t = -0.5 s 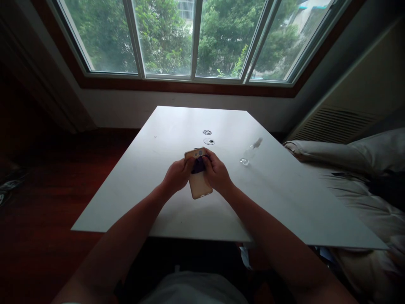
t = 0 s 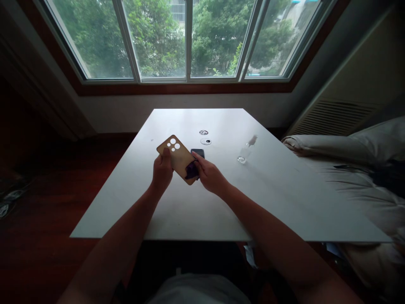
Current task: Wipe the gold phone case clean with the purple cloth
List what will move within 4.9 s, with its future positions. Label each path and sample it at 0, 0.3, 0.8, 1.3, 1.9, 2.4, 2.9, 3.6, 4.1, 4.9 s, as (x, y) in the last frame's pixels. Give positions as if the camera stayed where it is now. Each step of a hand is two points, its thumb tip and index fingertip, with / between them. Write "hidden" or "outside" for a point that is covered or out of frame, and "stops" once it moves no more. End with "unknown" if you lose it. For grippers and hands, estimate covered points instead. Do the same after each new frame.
gold phone case: (179, 159) (184, 160) (201, 177) (200, 181) (180, 161) (187, 156) (193, 163) (194, 175) (188, 164) (185, 166)
purple cloth: (192, 170) (196, 169) (200, 169) (193, 172) (194, 169) (202, 162) (206, 163) (194, 175) (203, 164) (202, 168)
left hand: (168, 148)/(175, 152) (176, 151)/(180, 158) (197, 167)/(195, 177) (190, 162)/(187, 174) (159, 146)/(165, 154) (172, 149)/(173, 158) (179, 154)/(177, 152) (188, 163)/(188, 164) (174, 151)/(175, 154) (172, 152)/(174, 155)
right hand: (195, 163)/(192, 151) (199, 161)/(196, 151) (202, 158)/(199, 145) (196, 163)/(192, 149) (197, 160)/(194, 150) (205, 154)/(203, 147) (206, 155)/(203, 149) (194, 166)/(188, 160) (204, 157)/(199, 153) (202, 163)/(197, 157)

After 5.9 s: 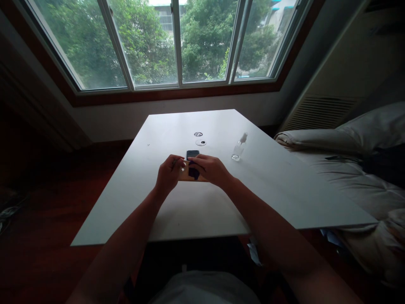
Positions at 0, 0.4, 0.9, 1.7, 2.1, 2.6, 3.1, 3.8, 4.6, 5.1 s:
gold phone case: (190, 171) (187, 168) (185, 169) (190, 157) (184, 155) (183, 153) (195, 155) (196, 160) (193, 158) (192, 158)
purple cloth: (194, 171) (192, 165) (191, 168) (188, 157) (184, 155) (187, 155) (201, 157) (215, 151) (199, 159) (198, 159)
left hand: (182, 160)/(183, 161) (177, 158)/(179, 159) (182, 163)/(183, 168) (187, 169)/(189, 161) (192, 169)/(188, 158) (190, 167)/(179, 154) (190, 164)/(190, 166) (194, 166)/(195, 171) (190, 167)/(190, 170) (191, 167)/(190, 169)
right hand: (193, 164)/(187, 160) (194, 162)/(190, 153) (192, 164)/(187, 160) (192, 163)/(185, 154) (194, 163)/(192, 153) (188, 152)/(187, 150) (197, 158)/(197, 153) (210, 150)/(212, 149) (195, 159)/(195, 158) (197, 159)/(197, 156)

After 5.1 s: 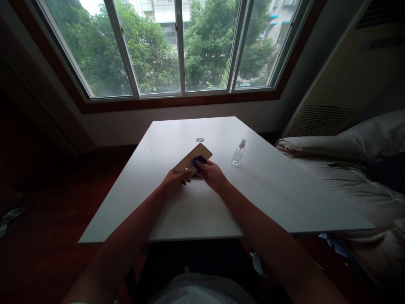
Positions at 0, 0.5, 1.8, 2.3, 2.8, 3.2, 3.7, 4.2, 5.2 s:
purple cloth: (199, 162) (198, 164) (208, 159) (199, 165) (201, 164) (199, 164) (196, 168) (199, 165) (194, 164)
right hand: (197, 162)/(197, 160) (202, 157)/(200, 157) (209, 154)/(214, 151) (199, 162)/(198, 159) (205, 157)/(211, 150) (198, 162)/(200, 154) (193, 166)/(193, 162) (199, 158)/(203, 156) (192, 164)/(193, 160)

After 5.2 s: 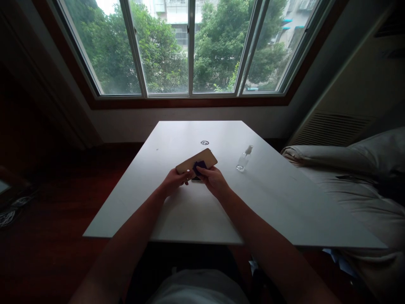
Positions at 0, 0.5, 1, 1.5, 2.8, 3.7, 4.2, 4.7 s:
gold phone case: (197, 164) (195, 169) (195, 172) (192, 172) (191, 174) (191, 165) (183, 170) (184, 172)
purple cloth: (199, 168) (197, 171) (199, 173) (206, 171) (204, 175) (203, 172) (196, 177) (195, 178)
left hand: (193, 172)/(191, 175) (193, 175)/(191, 176) (192, 180)/(190, 179) (191, 180)/(190, 175) (189, 175)/(189, 171) (183, 169)/(182, 169) (187, 173)/(183, 176) (187, 174)/(185, 172)
right hand: (198, 168)/(199, 163) (196, 170)/(198, 166) (199, 170)/(203, 165) (206, 168)/(211, 163) (204, 170)/(204, 169) (201, 171)/(206, 165) (195, 174)/(199, 167) (194, 176)/(197, 170)

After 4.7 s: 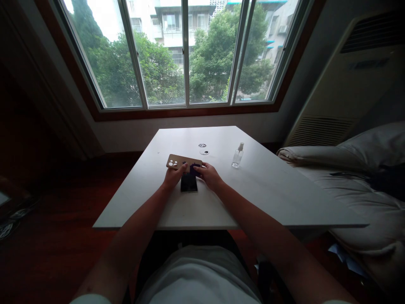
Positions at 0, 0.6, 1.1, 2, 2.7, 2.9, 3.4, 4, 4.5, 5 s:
purple cloth: (195, 170) (195, 167) (196, 168) (193, 165) (196, 164) (198, 162) (202, 159) (211, 164) (193, 164) (194, 174)
left hand: (188, 164)/(186, 164) (187, 163)/(186, 160) (185, 160)/(185, 163) (185, 162)/(185, 163) (182, 160)/(181, 163) (182, 161)/(181, 163) (181, 161)/(181, 164) (183, 162)/(182, 164) (189, 167)/(188, 168) (191, 169)/(189, 172)
right hand: (194, 167)/(196, 163) (195, 165)/(198, 160) (196, 164)/(201, 156) (195, 165)/(200, 161) (198, 163)/(200, 164) (201, 161)/(202, 163) (205, 159)/(204, 161) (211, 156)/(212, 157) (198, 164)/(197, 163) (194, 168)/(194, 160)

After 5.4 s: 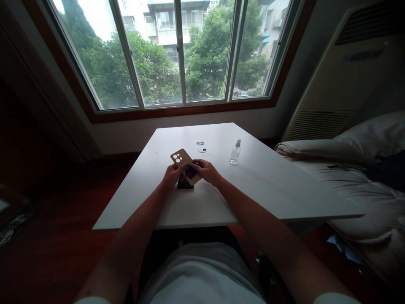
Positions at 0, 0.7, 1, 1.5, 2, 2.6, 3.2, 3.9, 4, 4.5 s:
gold phone case: (186, 166) (186, 167) (185, 167) (186, 168) (185, 169) (188, 168) (182, 167) (184, 167) (185, 167) (191, 173)
left hand: (187, 164)/(186, 169) (186, 163)/(186, 169) (186, 163)/(186, 170) (184, 161)/(183, 170) (185, 161)/(185, 168) (187, 161)/(188, 164) (178, 158)/(177, 162) (181, 160)/(182, 165) (182, 160)/(182, 165) (191, 164)/(191, 167)
right hand: (192, 165)/(191, 162) (189, 173)/(189, 163) (190, 171)/(190, 161) (190, 171)/(188, 167) (192, 179)/(189, 173) (192, 169)/(191, 160) (190, 177)/(188, 171) (190, 173)/(190, 166) (190, 172)/(190, 167) (195, 167)/(194, 163)

